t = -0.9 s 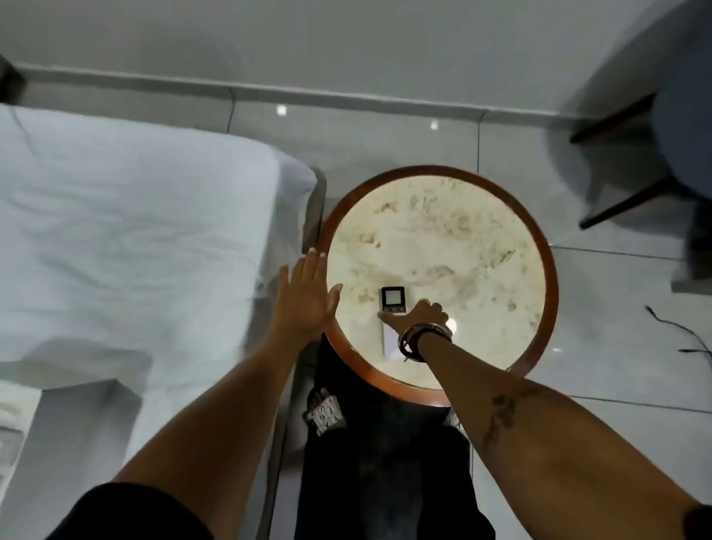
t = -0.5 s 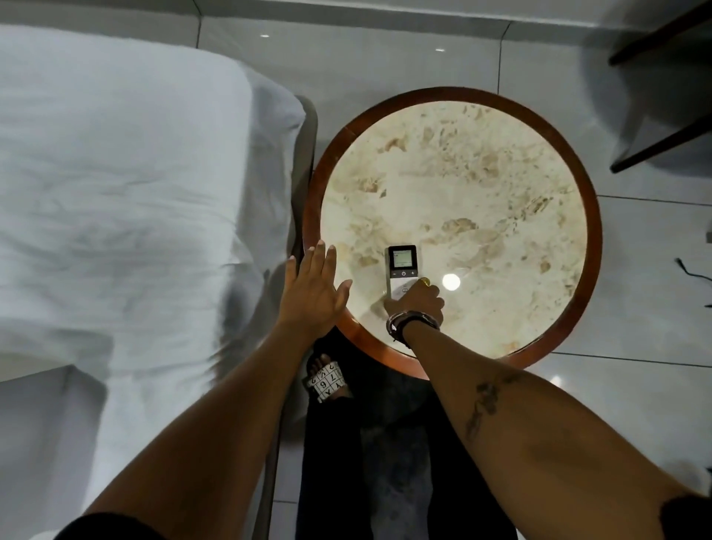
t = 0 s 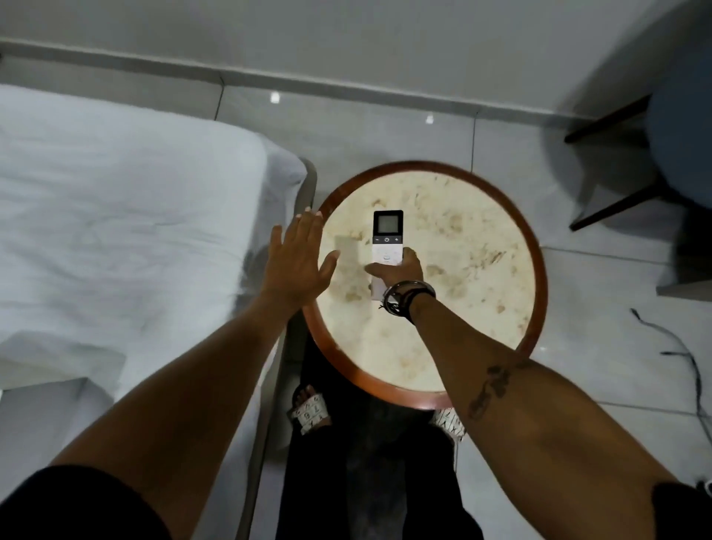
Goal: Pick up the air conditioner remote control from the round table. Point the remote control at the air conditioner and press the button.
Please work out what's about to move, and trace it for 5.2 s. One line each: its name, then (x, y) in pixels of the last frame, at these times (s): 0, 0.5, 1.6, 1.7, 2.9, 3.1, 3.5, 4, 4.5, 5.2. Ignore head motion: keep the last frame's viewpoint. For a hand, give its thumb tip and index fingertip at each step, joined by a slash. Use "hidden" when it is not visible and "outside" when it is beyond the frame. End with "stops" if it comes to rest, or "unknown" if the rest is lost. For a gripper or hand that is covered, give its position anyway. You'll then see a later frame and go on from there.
right hand: (365, 272)/(384, 264) outside unknown

